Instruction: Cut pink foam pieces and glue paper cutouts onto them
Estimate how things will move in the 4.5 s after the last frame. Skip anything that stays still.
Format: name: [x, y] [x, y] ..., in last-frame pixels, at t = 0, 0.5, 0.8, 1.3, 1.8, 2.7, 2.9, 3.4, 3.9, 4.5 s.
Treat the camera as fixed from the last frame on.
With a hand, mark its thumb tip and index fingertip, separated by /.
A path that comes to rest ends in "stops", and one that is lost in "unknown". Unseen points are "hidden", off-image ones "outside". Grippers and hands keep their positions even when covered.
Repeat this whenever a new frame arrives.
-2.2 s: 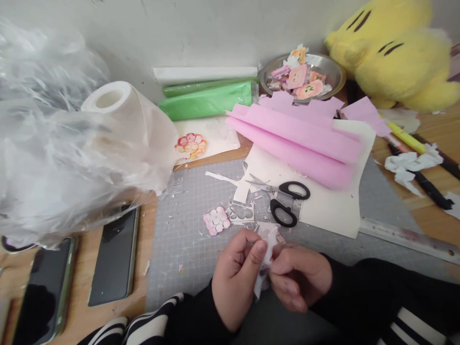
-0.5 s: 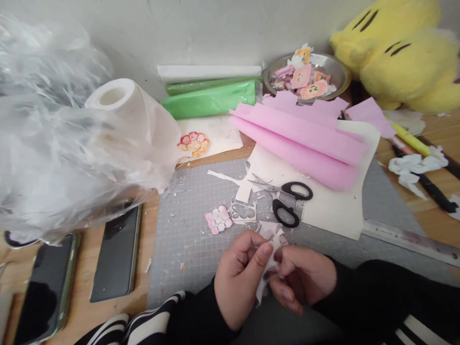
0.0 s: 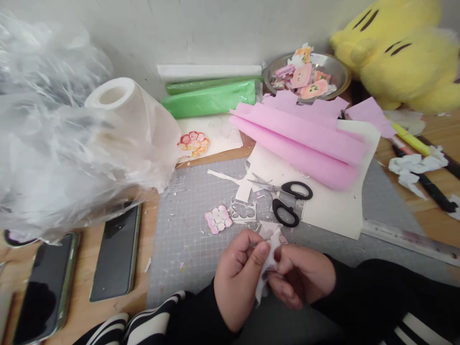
white tissue piece: [269, 259] [270, 257] [269, 260] [257, 252] [267, 260] [266, 258] [260, 254] [268, 259] [269, 255] [265, 255]
left hand: [267, 244]/[266, 258] [270, 242]/[268, 257] [270, 246]/[268, 261] [254, 232]/[252, 245] [268, 244]/[266, 259] [267, 241]/[262, 253] [262, 237]/[258, 249] [270, 241]/[264, 254] [262, 243]/[266, 257] [263, 236]/[261, 252]
right hand: [279, 268]/[289, 287] [273, 275]/[278, 291] [274, 273]/[280, 288] [280, 277]/[276, 274] [274, 278]/[278, 284] [275, 278]/[277, 279] [276, 276]/[273, 274] [276, 278]/[281, 289] [268, 274]/[272, 270] [279, 281]/[277, 280]

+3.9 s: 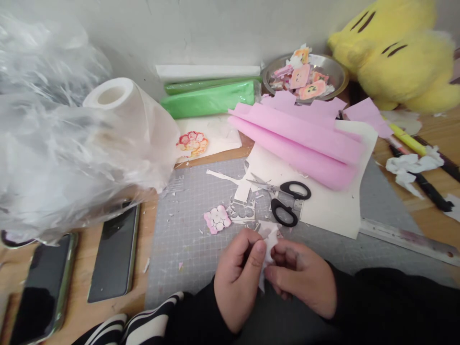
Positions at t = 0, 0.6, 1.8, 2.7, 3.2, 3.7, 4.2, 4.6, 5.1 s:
white tissue piece: [267, 255] [263, 254] [265, 257] [268, 259] [272, 256] [257, 251] [268, 259] [270, 255] [260, 254]
left hand: [260, 243]/[265, 257] [261, 236]/[260, 252] [267, 240]/[263, 252] [266, 242]/[264, 256] [273, 247]/[273, 260] [258, 235]/[254, 248] [267, 242]/[266, 257] [269, 242]/[268, 255] [259, 236]/[257, 251]
right hand: [267, 274]/[270, 269] [277, 280]/[276, 279] [269, 280]/[269, 278] [275, 277]/[275, 282] [268, 269]/[268, 271] [273, 283]/[271, 282] [272, 272]/[269, 275] [269, 267]/[270, 272] [269, 277]/[270, 275]

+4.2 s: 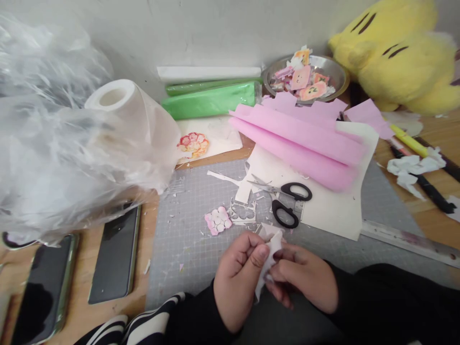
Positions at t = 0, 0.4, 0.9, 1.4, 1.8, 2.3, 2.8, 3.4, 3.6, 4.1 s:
white tissue piece: [269, 261] [271, 257] [261, 255] [264, 258] [258, 254] [266, 259] [258, 254] [264, 257] [260, 255] [260, 256]
left hand: [268, 243]/[267, 259] [270, 244]/[269, 257] [260, 238]/[258, 253] [262, 242]/[260, 256] [257, 236]/[255, 250] [264, 243]/[262, 257] [256, 235]/[254, 250] [264, 239]/[261, 254] [260, 236]/[258, 251] [260, 238]/[257, 252]
right hand: [273, 274]/[270, 277] [270, 269]/[271, 274] [270, 279]/[271, 277] [272, 276]/[272, 278] [272, 288]/[270, 286] [272, 276]/[272, 279] [273, 290]/[270, 289] [272, 282]/[270, 281] [273, 290]/[269, 288] [275, 307]/[270, 306]

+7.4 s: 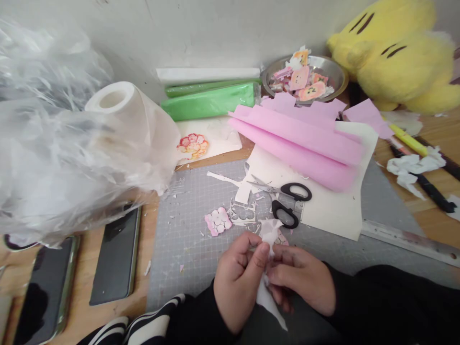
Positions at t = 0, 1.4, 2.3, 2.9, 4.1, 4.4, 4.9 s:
left hand: [269, 245]/[269, 253] [265, 241]/[264, 253] [265, 242]/[264, 253] [260, 241]/[261, 251] [265, 243]/[262, 252] stops
right hand: [269, 276]/[266, 277] [279, 244]/[284, 244] [275, 292]/[273, 284] [277, 275]/[272, 280] [278, 279]/[285, 287] [282, 272]/[285, 275] [270, 275]/[279, 280]

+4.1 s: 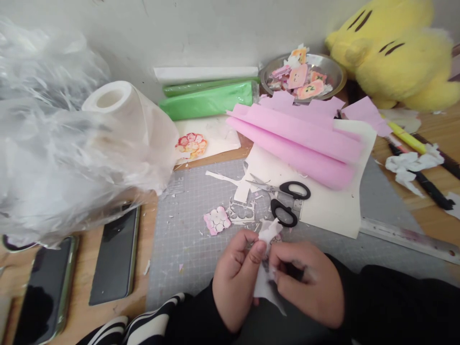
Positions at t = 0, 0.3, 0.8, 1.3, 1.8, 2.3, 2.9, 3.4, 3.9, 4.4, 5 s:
white tissue piece: [265, 266] [263, 260] [264, 266] [263, 275] [268, 277] [261, 265] [275, 274] [275, 287] [275, 288] [289, 290] [259, 270]
left hand: [264, 241]/[261, 250] [263, 240]/[260, 250] [266, 242]/[262, 249] [273, 254]/[266, 258] [272, 255]/[267, 260] [263, 246]/[261, 254] [276, 249]/[274, 255] [279, 259]/[276, 266] [278, 263]/[273, 269] [290, 261]/[288, 267] [255, 249]/[253, 254]
right hand: [277, 277]/[284, 285] [281, 270]/[284, 274] [269, 274]/[278, 278] [269, 275]/[274, 281] [268, 278]/[276, 280] [262, 268]/[273, 280] [277, 278]/[288, 281] [280, 286]/[288, 287] [279, 292]/[291, 301] [292, 291]/[303, 299] [259, 271]/[267, 281]

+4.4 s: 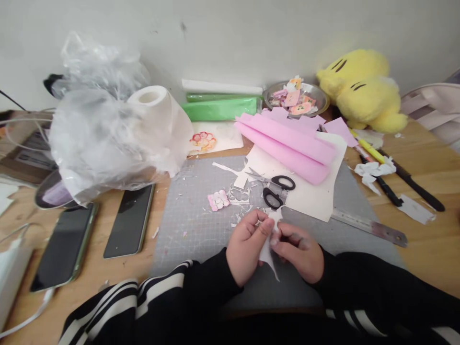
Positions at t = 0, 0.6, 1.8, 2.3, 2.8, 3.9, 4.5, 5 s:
white tissue piece: [270, 242] [249, 226] [251, 234] [249, 231] [252, 232] [253, 237] [253, 228] [250, 225]
left hand: [272, 221]/[271, 229] [248, 207]/[246, 216] [256, 212]/[253, 219] [252, 210]/[249, 216] [253, 213]/[252, 220] [255, 219]/[254, 222] [253, 215]/[253, 222] [246, 211]/[247, 224]
right hand: [271, 243]/[279, 250] [249, 228]/[254, 235] [250, 227]/[258, 229] [254, 234]/[256, 233] [254, 231]/[257, 232] [254, 228]/[257, 229] [252, 228]/[259, 231] [250, 234]/[254, 235]

